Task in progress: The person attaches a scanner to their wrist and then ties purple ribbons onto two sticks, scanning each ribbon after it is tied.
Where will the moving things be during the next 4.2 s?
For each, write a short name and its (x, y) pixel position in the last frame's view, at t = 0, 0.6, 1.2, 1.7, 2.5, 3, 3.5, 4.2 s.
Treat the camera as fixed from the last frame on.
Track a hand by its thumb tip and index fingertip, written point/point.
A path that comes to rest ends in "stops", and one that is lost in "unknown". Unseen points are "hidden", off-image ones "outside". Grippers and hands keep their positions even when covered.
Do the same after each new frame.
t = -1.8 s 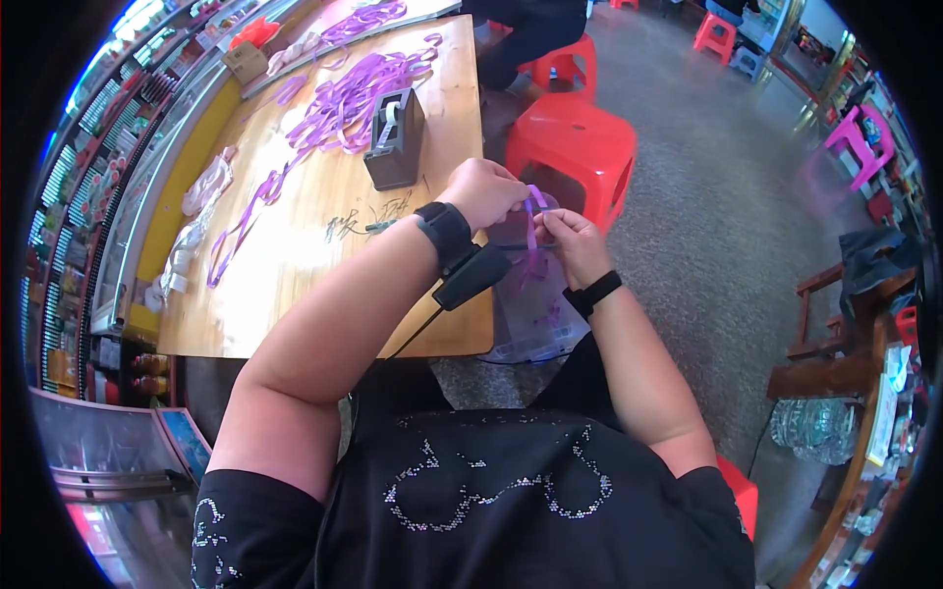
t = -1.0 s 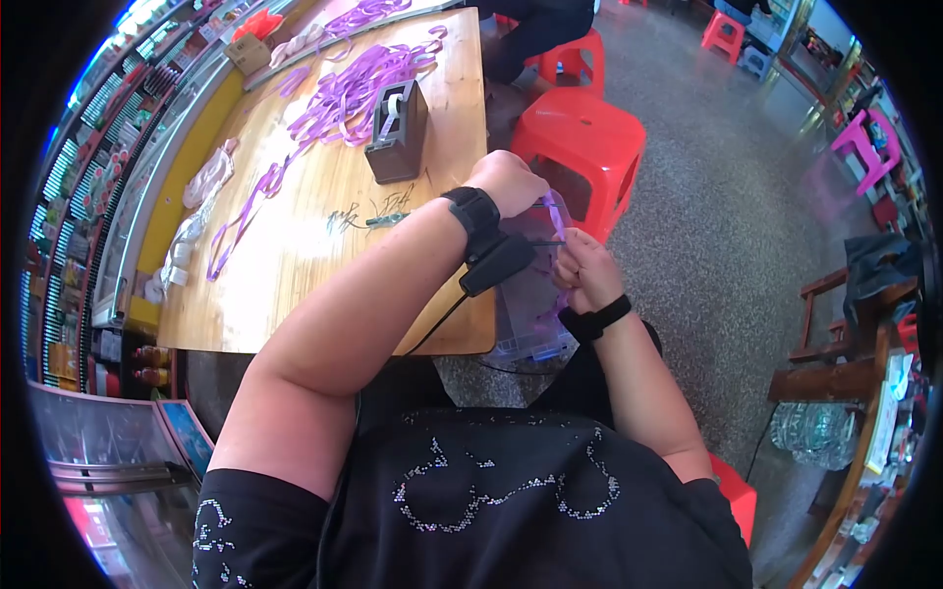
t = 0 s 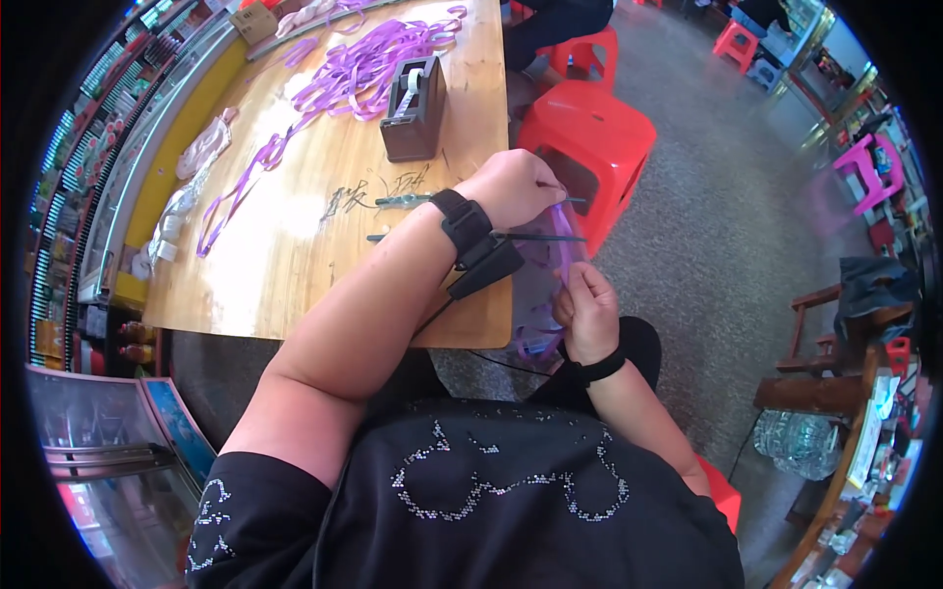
purple ribbon: (564, 247) (567, 231) (570, 240) (560, 236) (572, 254) (578, 258) (604, 288) (567, 195)
left hand: (558, 194)/(553, 192) (561, 191)/(561, 189) (562, 191)/(558, 198) (561, 190)/(560, 196) (562, 191)/(560, 197) (558, 202)/(566, 193) (576, 249)/(585, 239) (577, 156)/(578, 166)
right hand: (573, 268)/(559, 277) (566, 249)/(558, 248) (581, 260)/(569, 262) (565, 248)/(555, 249) (571, 269)/(564, 294) (592, 258)/(584, 295) (630, 225)/(618, 279) (601, 196)/(592, 194)

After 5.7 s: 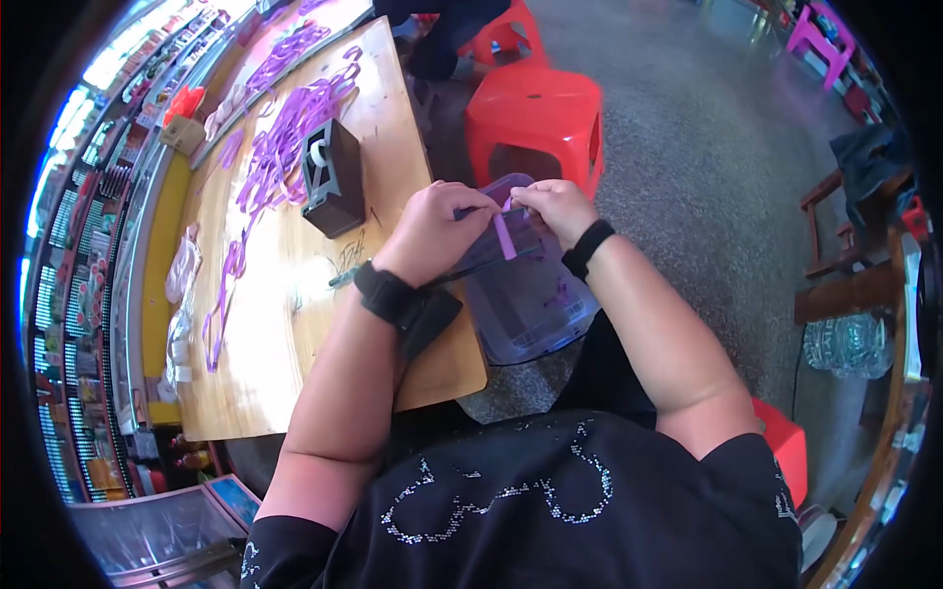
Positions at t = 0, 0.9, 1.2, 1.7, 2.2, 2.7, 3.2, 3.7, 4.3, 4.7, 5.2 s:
purple ribbon: (504, 233) (525, 229) (524, 231) (524, 235) (522, 236) (516, 247) (509, 200) (515, 195) (518, 250) (516, 261) (515, 276)
right hand: (514, 196)/(514, 205) (521, 245)/(508, 250) (530, 251)/(515, 267) (542, 255)/(526, 279) (536, 259)/(525, 285) (545, 272)/(535, 307) (594, 161)/(570, 142) (511, 211)/(512, 211) (540, 265)/(536, 260) (551, 322)/(534, 313) (554, 312)/(537, 303)

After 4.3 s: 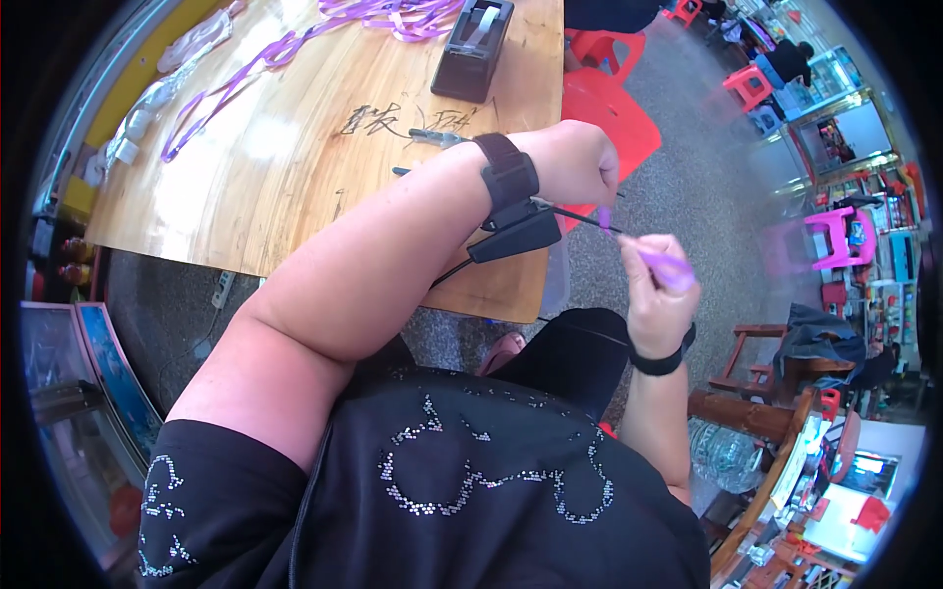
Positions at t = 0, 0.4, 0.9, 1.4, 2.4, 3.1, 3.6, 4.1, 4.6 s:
purple ribbon: (611, 227) (600, 233) (608, 245) (623, 188) (599, 215) (603, 214) stops
left hand: (607, 204)/(607, 197) (590, 234)/(585, 226) (582, 267)/(589, 253) (622, 175)/(617, 172) (593, 182)/(592, 187) stops
right hand: (627, 250)/(626, 244) (593, 297)/(589, 282) (615, 291)/(614, 276) (642, 152)/(630, 150) (609, 200)/(599, 182) (591, 226)/(581, 229) (590, 231)/(573, 238) (595, 235)/(578, 246) (606, 244)/(587, 259)

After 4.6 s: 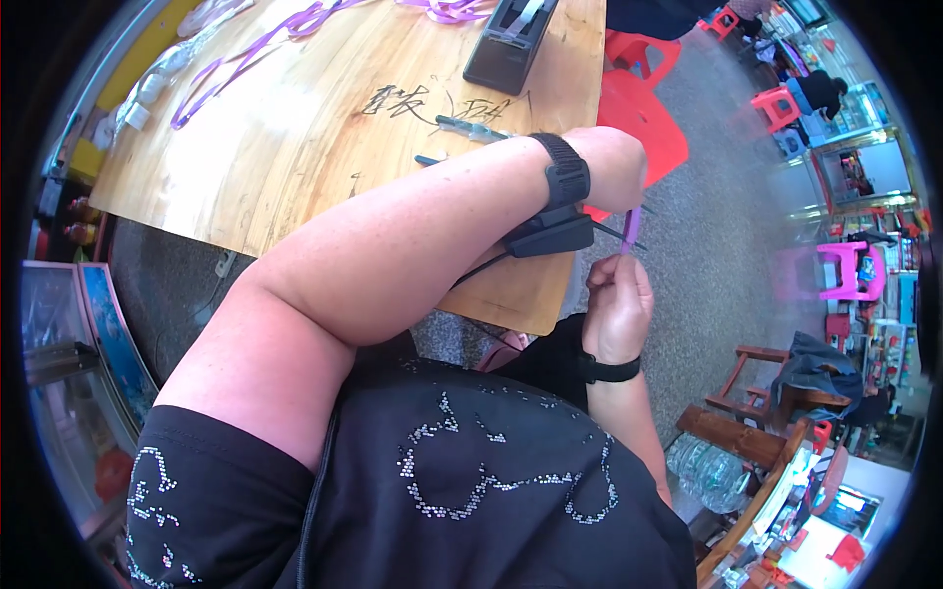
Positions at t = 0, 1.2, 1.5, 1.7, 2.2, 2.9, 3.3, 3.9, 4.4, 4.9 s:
piece of clear tape: hidden hidden hidden (526, 26) (503, 99) (612, 181) hidden hidden hidden hidden
left hand: (626, 191)/(617, 193) (633, 272)/(630, 265) (640, 268)/(641, 271) (641, 263)/(643, 269) (647, 259)/(646, 273) (636, 279)/(635, 266) (633, 282)/(633, 262) (630, 279)/(638, 267) stops
right hand: (628, 259)/(607, 271) (607, 59)/(587, 59) (531, 31)/(532, 39) (539, 19)/(537, 26) (509, 88)/(513, 91) (629, 189)/(643, 213) (623, 227)/(654, 237) (646, 242)/(630, 244) (627, 229)/(610, 227) (649, 227)/(626, 229)

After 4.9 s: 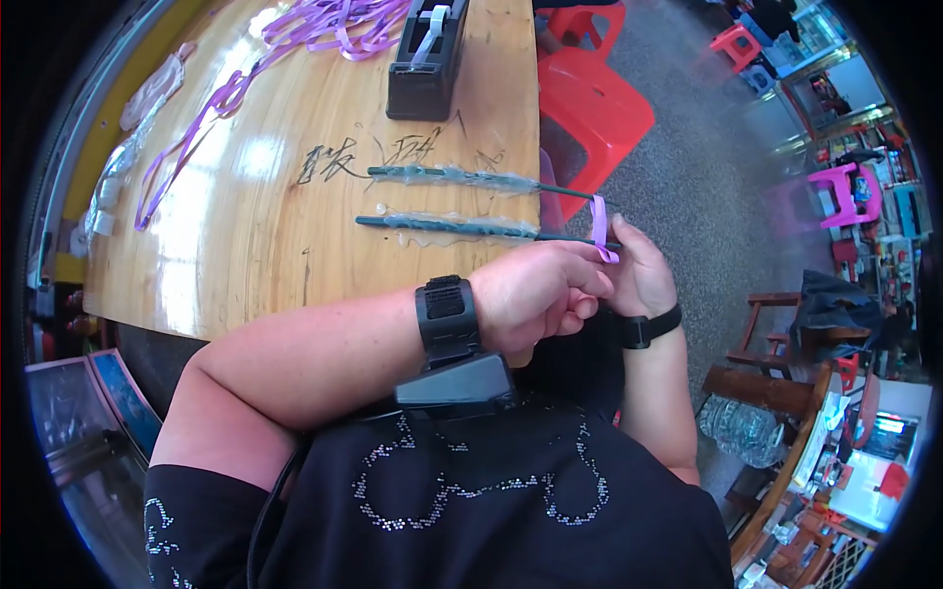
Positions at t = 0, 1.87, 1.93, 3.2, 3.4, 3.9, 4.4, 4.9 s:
purple ribbon: (600, 228) (601, 228) (601, 228) (603, 229) (602, 228) (637, 276) hidden hidden
left hand: (606, 284)/(615, 270) (603, 289)/(619, 269) (604, 288)/(620, 269) (608, 288)/(611, 278) (609, 282)/(614, 270) (624, 293)/(627, 290) (480, 41)/(495, 49) (380, 21)/(374, 23)
right hand: (622, 217)/(597, 226) (598, 220)/(576, 232) (600, 223)/(576, 233) (626, 208)/(599, 206) (613, 207)/(588, 210) (644, 237)/(632, 240) (624, 258)/(615, 247) (626, 291)/(619, 277)

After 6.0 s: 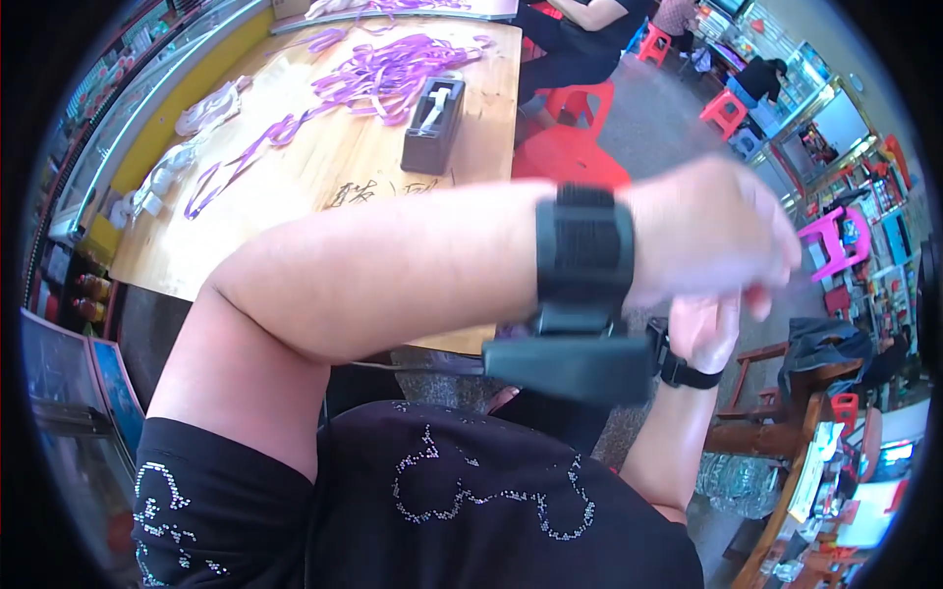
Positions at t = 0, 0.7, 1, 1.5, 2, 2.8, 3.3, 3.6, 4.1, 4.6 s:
purple ribbon: hidden (580, 230) (575, 246) (568, 247) (549, 285) (553, 256) (556, 263) stops
left hand: (775, 281)/(782, 278) (595, 279)/(606, 237) (583, 260)/(583, 218) (576, 262)/(573, 234) (552, 215)/(558, 212) (548, 226)/(554, 227) (549, 232)/(552, 232) (548, 233)/(552, 232) (548, 231)/(552, 229) (550, 233)/(556, 225)
right hand: (741, 292)/(725, 237) (625, 259)/(611, 256) (603, 235)/(587, 219) (556, 263)/(544, 255) (549, 283)/(540, 291) (548, 276)/(540, 265) (563, 283)/(561, 266) (556, 282)/(550, 274) (550, 293)/(545, 296) (547, 298)/(542, 301)

